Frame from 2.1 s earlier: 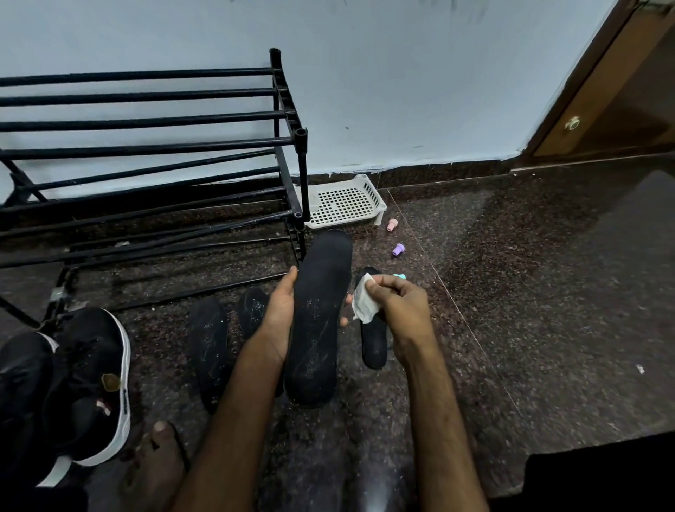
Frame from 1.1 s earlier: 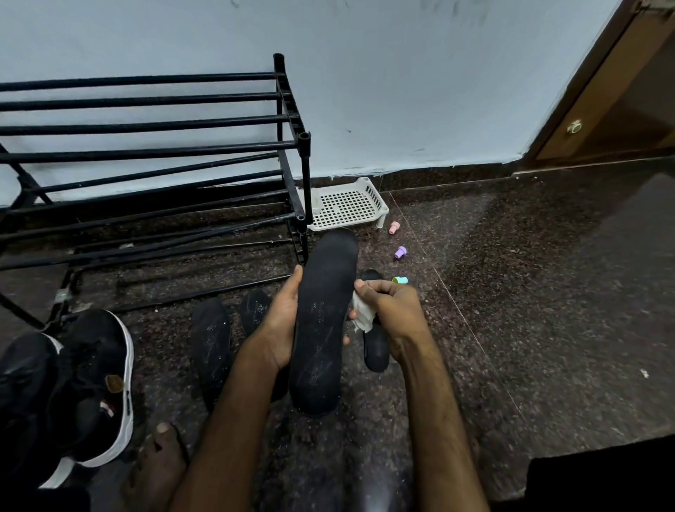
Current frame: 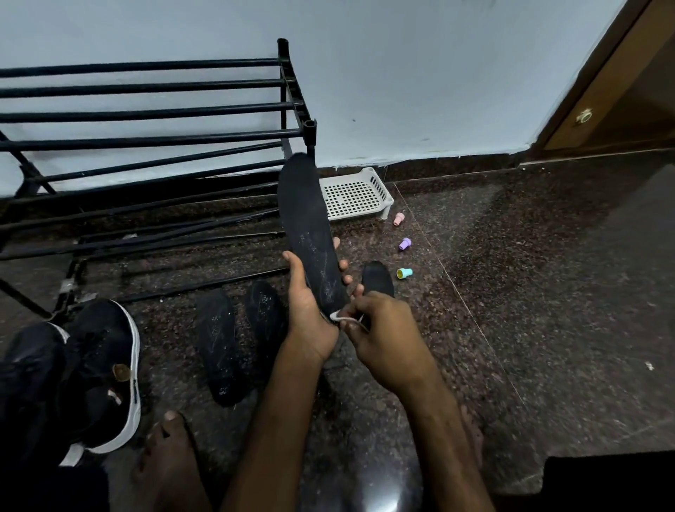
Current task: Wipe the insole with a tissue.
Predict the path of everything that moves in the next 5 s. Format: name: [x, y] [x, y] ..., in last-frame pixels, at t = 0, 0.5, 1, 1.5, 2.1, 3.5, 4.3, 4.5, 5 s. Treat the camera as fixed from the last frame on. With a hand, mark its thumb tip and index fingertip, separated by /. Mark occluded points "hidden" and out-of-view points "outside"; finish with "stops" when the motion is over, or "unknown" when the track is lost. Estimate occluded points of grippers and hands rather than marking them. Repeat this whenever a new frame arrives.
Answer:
black insole: [311, 234] [298, 245] [296, 237] [304, 242] [306, 239] [304, 248] [302, 249] [308, 249] [299, 239]
white tissue: [344, 319] [338, 319] [337, 304] [357, 300] [341, 314] [350, 298] [337, 313] [352, 287] [334, 309]
left hand: [290, 247]/[341, 244] [279, 256]/[336, 247] [282, 253]/[339, 242] [287, 252]/[340, 243] [293, 252]/[345, 246] [286, 258]/[339, 247] [290, 260]/[343, 249] stops
right hand: [345, 320]/[339, 318] [338, 318]/[336, 323] [333, 304]/[333, 307] [356, 291]/[356, 291] [340, 316]/[341, 320] [346, 297]/[352, 301] [332, 312]/[342, 317] [347, 285]/[351, 285] [328, 308]/[336, 312]

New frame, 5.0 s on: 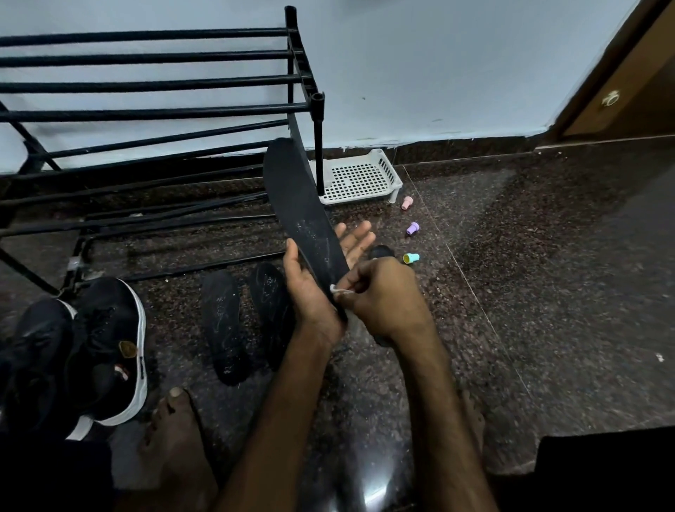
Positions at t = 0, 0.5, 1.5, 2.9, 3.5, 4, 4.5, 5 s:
black insole: [304, 219] [300, 226] [295, 229] [308, 229] [318, 234] [327, 229] [324, 236] [336, 218]
white tissue: [339, 290] [329, 283] [331, 295] [385, 256] [379, 275] [352, 266] [354, 277] [338, 270]
left hand: [296, 239]/[348, 232] [295, 243]/[346, 229] [283, 240]/[337, 226] [292, 232]/[346, 229] [304, 233]/[355, 233] [317, 244]/[364, 240] [313, 244]/[357, 239] [323, 244]/[382, 245]
right hand: [333, 290]/[340, 294] [323, 278]/[328, 279] [320, 296]/[325, 295] [378, 257]/[381, 257] [369, 262]/[373, 265] [350, 268]/[346, 263] [347, 276]/[355, 277] [334, 268]/[332, 266]

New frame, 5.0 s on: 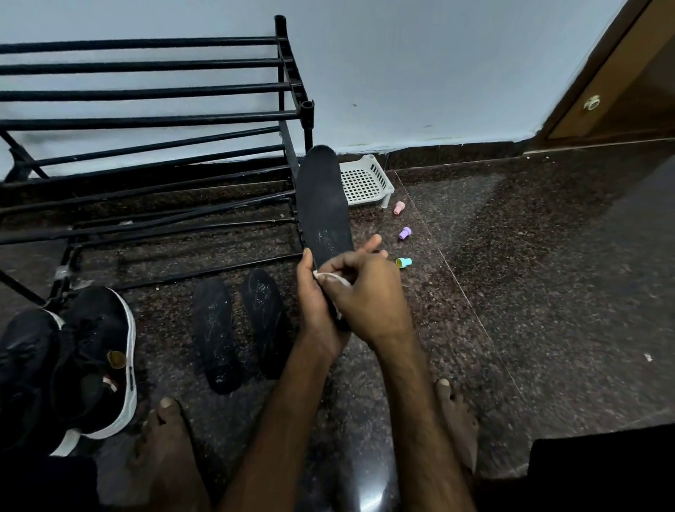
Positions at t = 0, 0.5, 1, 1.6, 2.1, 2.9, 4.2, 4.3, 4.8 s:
black insole: [327, 225] [329, 232] [332, 232] [338, 231] [336, 231] [352, 241] [379, 258] [374, 258] [381, 252]
white tissue: [329, 277] [355, 260] [347, 278] [361, 260] [339, 275] [361, 270] [395, 257] [383, 275] [375, 285]
left hand: [314, 250]/[373, 251] [316, 249]/[378, 248] [319, 249]/[378, 247] [324, 250]/[376, 248] [323, 253]/[375, 250] [335, 256]/[377, 261] [359, 258]/[392, 274] [359, 259]/[389, 273] [361, 267]/[390, 283]
right hand: [325, 275]/[323, 273] [351, 258]/[351, 258] [345, 275]/[348, 277] [363, 258]/[363, 258] [339, 272]/[342, 274] [361, 264]/[363, 265] [397, 252]/[397, 255] [381, 255]/[382, 257] [370, 265]/[374, 268]

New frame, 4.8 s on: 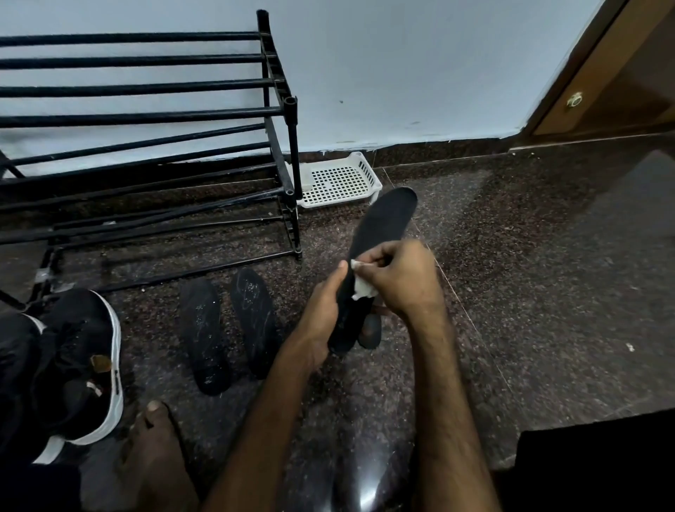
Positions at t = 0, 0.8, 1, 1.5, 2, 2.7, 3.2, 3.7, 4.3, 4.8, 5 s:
black insole: [367, 249] [360, 259] [363, 246] [357, 247] [368, 297] [367, 283] [352, 275] [331, 256] [322, 262] [304, 292] [309, 299]
white tissue: [362, 282] [366, 289] [359, 284] [353, 299] [361, 265] [398, 227] [403, 242] [316, 292] [348, 270] [364, 329] [367, 338]
left hand: [347, 264]/[377, 280] [335, 260]/[378, 272] [333, 260]/[377, 269] [324, 255]/[372, 267] [355, 269]/[388, 302] [348, 274]/[383, 302] [326, 266]/[367, 280] [301, 260]/[344, 263] [299, 261]/[341, 258] [288, 292]/[319, 294] [297, 307]/[302, 303]
right hand: [356, 262]/[360, 265] [362, 271]/[367, 275] [352, 263]/[352, 263] [343, 277]/[345, 278] [351, 248]/[354, 249] [400, 229]/[401, 224] [406, 240]/[408, 237] [321, 295]/[320, 291] [353, 263]/[354, 258] [367, 316]/[364, 314] [376, 329]/[369, 325]

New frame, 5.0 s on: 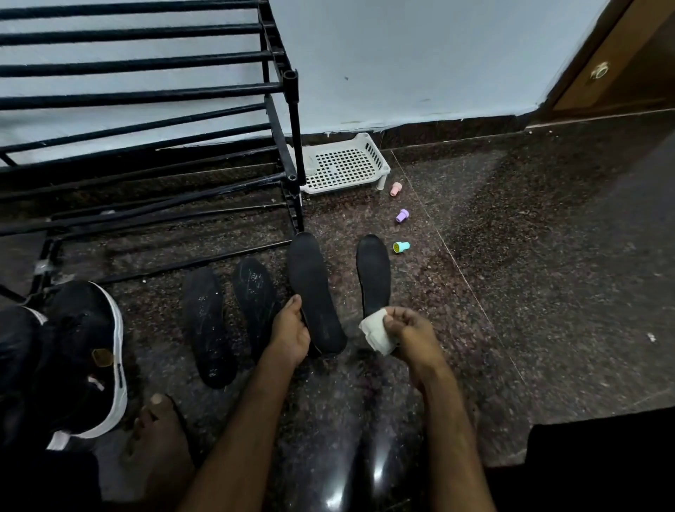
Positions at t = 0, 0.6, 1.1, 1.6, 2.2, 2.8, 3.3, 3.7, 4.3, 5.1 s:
black insole: [314, 292] [342, 277] [352, 273] [332, 280] stops
white tissue: [376, 331] [370, 363] [373, 364] [337, 343] [311, 350] hidden hidden hidden hidden [322, 379]
black insole with white marks: [257, 305] [257, 305] [257, 305] [257, 305] [262, 309] [290, 289] [287, 300] [288, 296] [299, 287] [254, 303]
left hand: [302, 298]/[307, 294] [327, 291]/[324, 288] [331, 287]/[323, 283] [241, 294]/[237, 288] [258, 318]/[247, 320] [278, 312]/[279, 300] [243, 232]/[277, 243] [235, 223]/[271, 234] [263, 274]/[267, 277] [167, 239]/[257, 219]
right hand: [385, 322]/[378, 318] [378, 355]/[373, 351] [380, 358]/[374, 353] [342, 333]/[338, 329] [313, 339]/[312, 332] [304, 307]/[299, 312] [309, 310]/[308, 321] [315, 308]/[305, 311] [319, 305]/[309, 306] [305, 352]/[298, 339]

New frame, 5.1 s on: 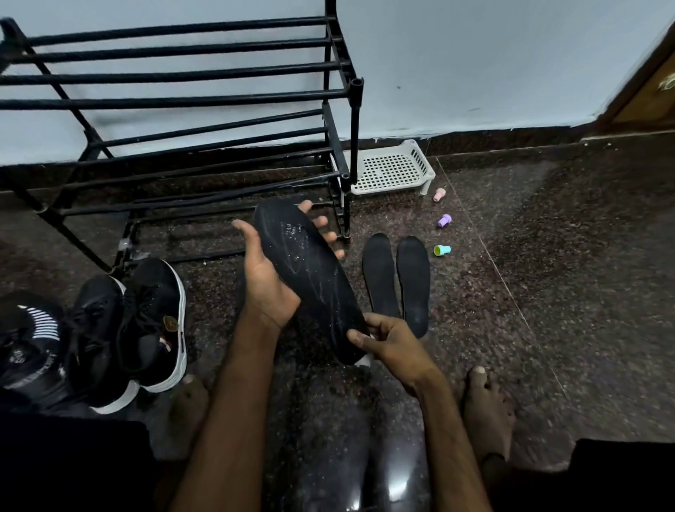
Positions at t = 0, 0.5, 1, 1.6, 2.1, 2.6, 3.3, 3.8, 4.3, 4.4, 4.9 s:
white tissue: [364, 360] [364, 343] [354, 350] [360, 313] [403, 257] [385, 281] [402, 213] [367, 235] [389, 218] [364, 219] [371, 239]
black insole with white marks: [312, 280] [314, 255] [316, 257] [310, 217] [339, 249] [340, 311] [356, 306] [362, 318] [369, 318] [368, 324] [358, 319]
left hand: [247, 219]/[319, 208] [243, 192]/[315, 183] [257, 191]/[322, 187] [275, 199]/[343, 196] [319, 227]/[374, 254] [291, 208]/[362, 223] [296, 207]/[363, 212] [319, 208]/[392, 236] [333, 208]/[405, 238] [333, 205]/[400, 233] [316, 206]/[390, 244]
right hand: [351, 333]/[344, 321] [359, 324]/[351, 319] [350, 328]/[341, 322] [354, 290]/[349, 282] [405, 232]/[402, 227] [364, 248]/[358, 249] [393, 213]/[403, 192] [366, 235]/[358, 228] [384, 218]/[384, 212] [359, 218]/[356, 212] [365, 237]/[360, 231]

